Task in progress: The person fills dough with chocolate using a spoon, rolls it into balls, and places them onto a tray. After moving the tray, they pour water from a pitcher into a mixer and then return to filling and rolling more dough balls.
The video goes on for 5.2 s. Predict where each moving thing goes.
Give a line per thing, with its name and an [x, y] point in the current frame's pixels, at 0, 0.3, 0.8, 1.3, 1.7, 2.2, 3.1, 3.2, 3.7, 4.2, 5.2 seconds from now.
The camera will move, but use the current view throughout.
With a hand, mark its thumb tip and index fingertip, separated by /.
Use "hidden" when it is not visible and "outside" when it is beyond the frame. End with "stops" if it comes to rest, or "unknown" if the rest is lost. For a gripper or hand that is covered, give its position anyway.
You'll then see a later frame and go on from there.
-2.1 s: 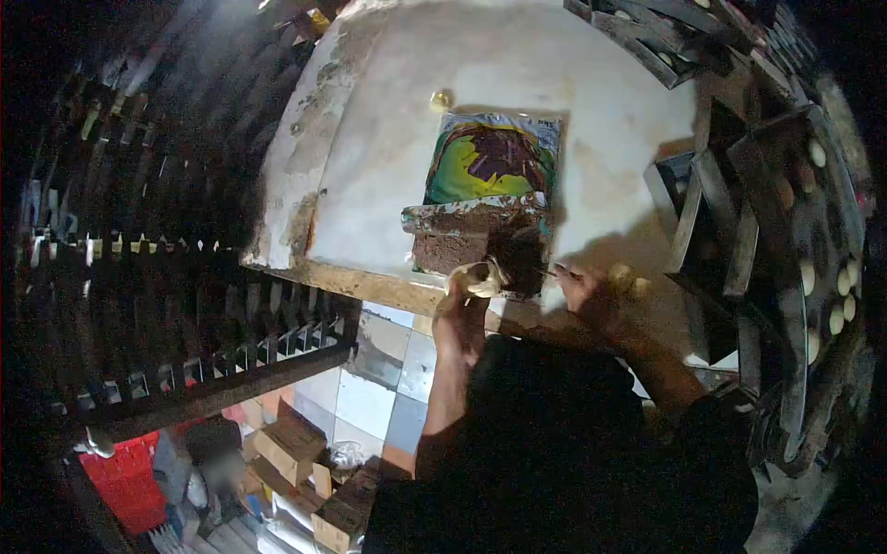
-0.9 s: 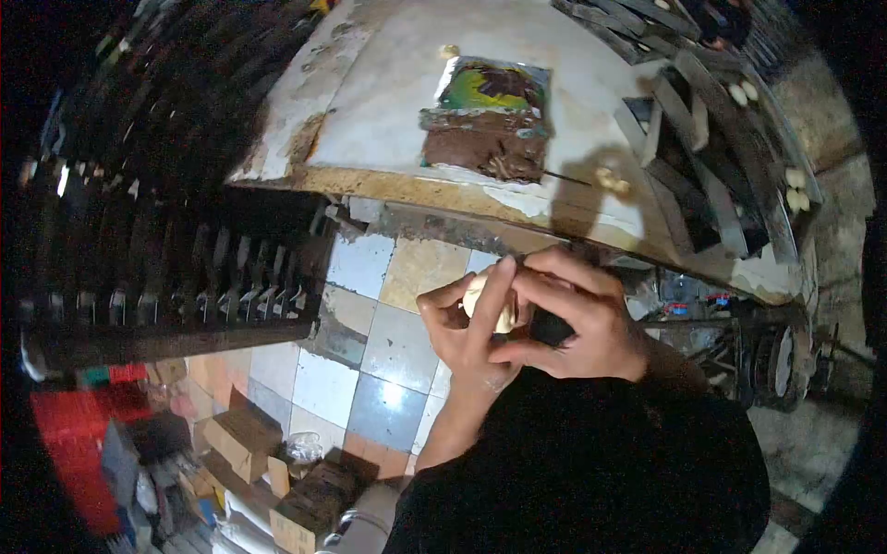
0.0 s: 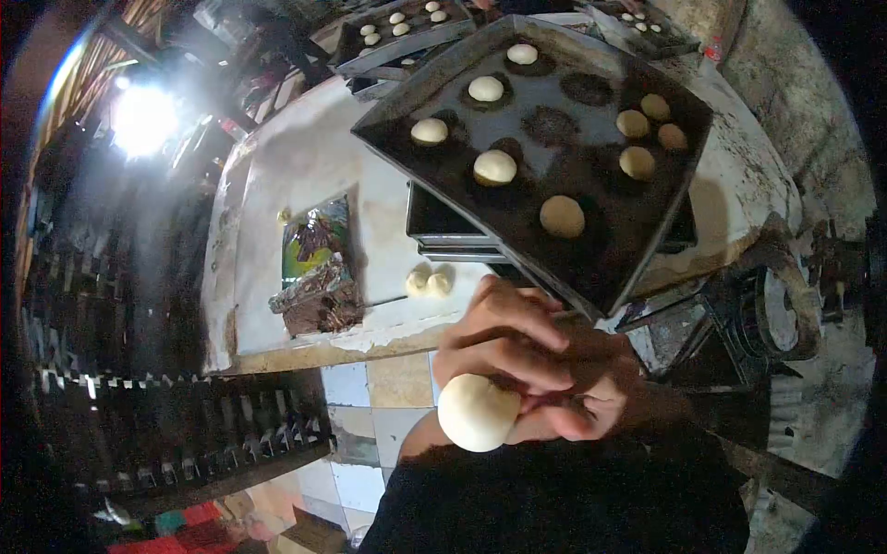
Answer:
metal spoon: [384, 301] [384, 301] [384, 301] [384, 301] [384, 301] [384, 301] [345, 301] [350, 305] [360, 303] [386, 305] [386, 305]
pale dough ball: [478, 411] [491, 294] [544, 116] [553, 111] stops
pale dough ball: [632, 123] [632, 123] [632, 123] [609, 108] [566, 369] [305, 439] [276, 374] [276, 362] [305, 325] [253, 372] [361, 504]
left hand: [578, 428]/[552, 361] [546, 273]/[519, 259] [464, 236]/[470, 178] [486, 257]/[456, 180] [558, 393]/[538, 358] [298, 446]/[309, 429] [258, 379]/[271, 364] [261, 366]/[273, 353] [289, 329]/[299, 317] [262, 378]/[244, 369] [332, 515]/[377, 505]
right hand: [527, 413]/[520, 386] [489, 328]/[468, 298] [538, 133]/[529, 97] [607, 106]/[599, 87] [562, 409]/[544, 354] [284, 435]/[280, 411] [348, 305]/[341, 301] [348, 307]/[346, 305] [362, 308]/[350, 299] [257, 380]/[255, 365] [372, 512]/[366, 499]

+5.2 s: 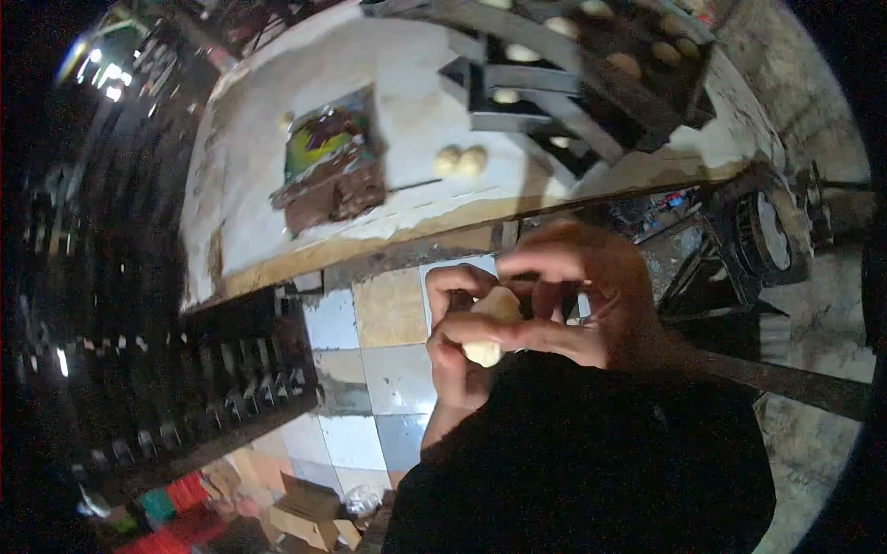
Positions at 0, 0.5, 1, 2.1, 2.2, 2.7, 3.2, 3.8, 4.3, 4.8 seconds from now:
metal spoon: [412, 184] [412, 184] [412, 184] [412, 184] [412, 184] [412, 184] [398, 188] [348, 185] [358, 189] [410, 180]
pale dough ball: [489, 327] [723, 203] [649, 3] [619, 1] stops
pale dough ball: [665, 53] [665, 53] [665, 53] [672, 121] [677, 151] [443, 229] [342, 296] [294, 250] [332, 197] [286, 206]
left hand: [436, 366]/[506, 332] [764, 215]/[749, 179] [662, 86]/[644, 30] [696, 88]/[667, 66] [711, 127]/[678, 91] [431, 226]/[447, 213] [305, 303]/[326, 285] [270, 250]/[283, 237] [307, 198]/[319, 187] [298, 205]/[268, 200]
right hand: [512, 333]/[520, 288] [721, 227]/[736, 197] [658, 2]/outside [754, 113]/[728, 70] [731, 114]/[723, 78] [463, 162]/[441, 166] [413, 186]/[401, 178] [365, 182]/[351, 178] [374, 182]/[358, 179] [278, 208]/[277, 194]

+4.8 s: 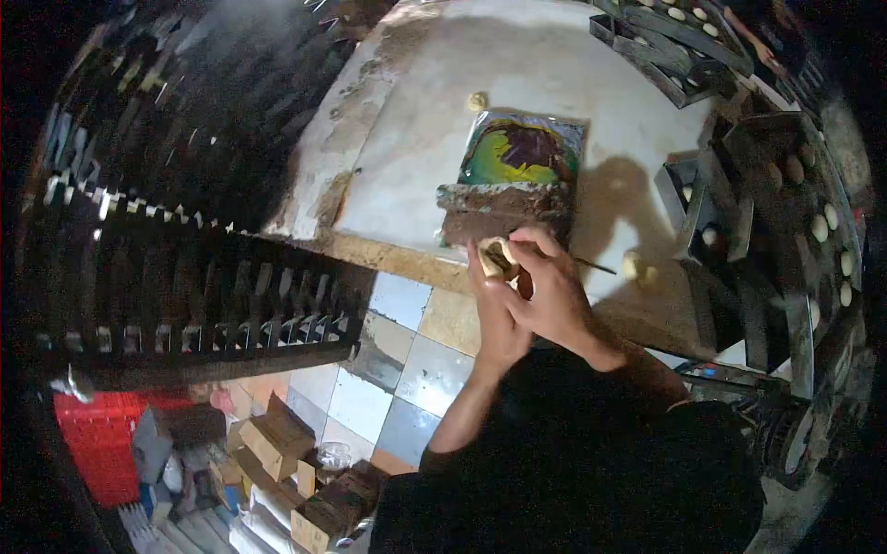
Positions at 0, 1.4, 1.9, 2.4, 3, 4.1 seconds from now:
pale dough ball: [498, 259] [763, 503] [830, 382] [831, 287] stops
pale dough ball: [847, 263] [847, 263] [847, 263] [846, 262] [826, 369] [494, 403]
pale dough ball: [845, 294] [845, 294] [845, 294] [842, 285] [806, 386] [606, 223]
left hand: [521, 279]/[481, 241] [790, 524]/[817, 477] [802, 417]/[821, 380] [814, 334]/[828, 296] [836, 420]/[836, 357] [488, 432]/[470, 383]
right hand: [503, 274]/[506, 253] [754, 511]/[768, 498] [842, 388]/[846, 366] [851, 276]/[857, 261] unknown

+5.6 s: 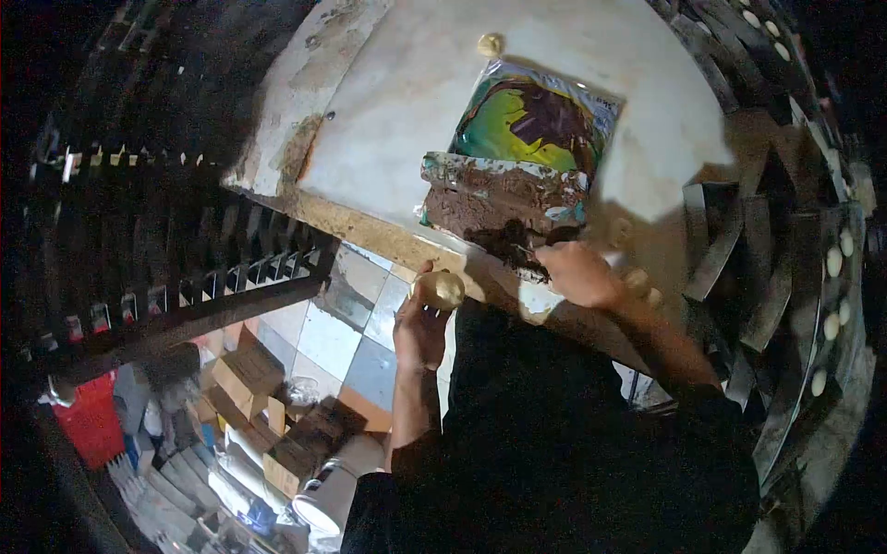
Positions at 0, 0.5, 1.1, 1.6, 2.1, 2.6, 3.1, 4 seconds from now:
metal spoon: [529, 251] [544, 255] [589, 276] stops
pale dough ball: [441, 289] [504, 257] [397, 374] [358, 506] [571, 546] [743, 539] [809, 486] [845, 378]
left hand: [416, 286]/[429, 267] [471, 251]/[492, 238] [419, 398]/[379, 344] [376, 517]/[362, 493] outside/[570, 540] [750, 550]/[769, 532] [776, 490]/[807, 467] [638, 302]/[629, 284]
right hand: [549, 266]/[542, 257] [567, 284]/[565, 258] [411, 392]/[416, 368] [371, 521]/[375, 501] outside/[609, 550] [738, 535]/[746, 538] [811, 489]/[818, 472] [792, 497]/[805, 484]

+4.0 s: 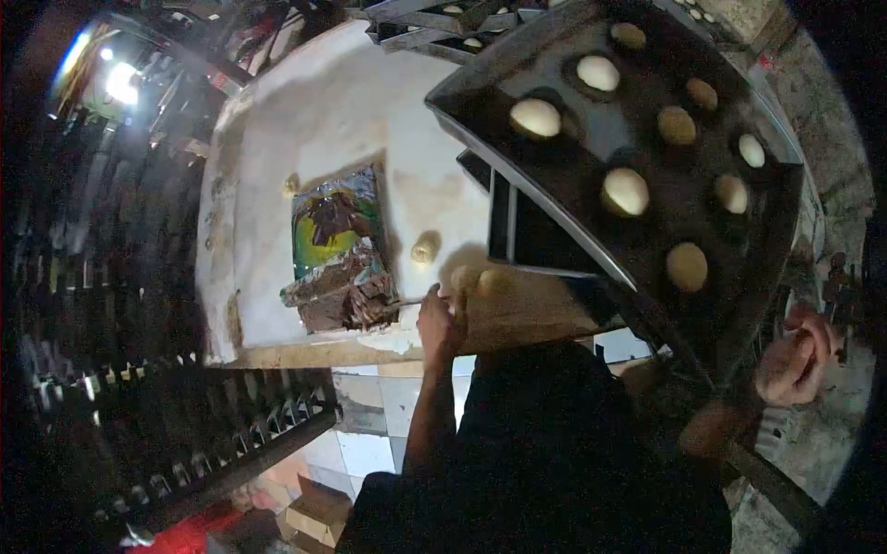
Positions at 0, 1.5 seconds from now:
pale dough ball: [463, 280] [416, 409]
left hand: [458, 296]/[442, 288] [375, 464]/[388, 454]
right hand: [806, 355]/[820, 322] [349, 460]/[351, 446]

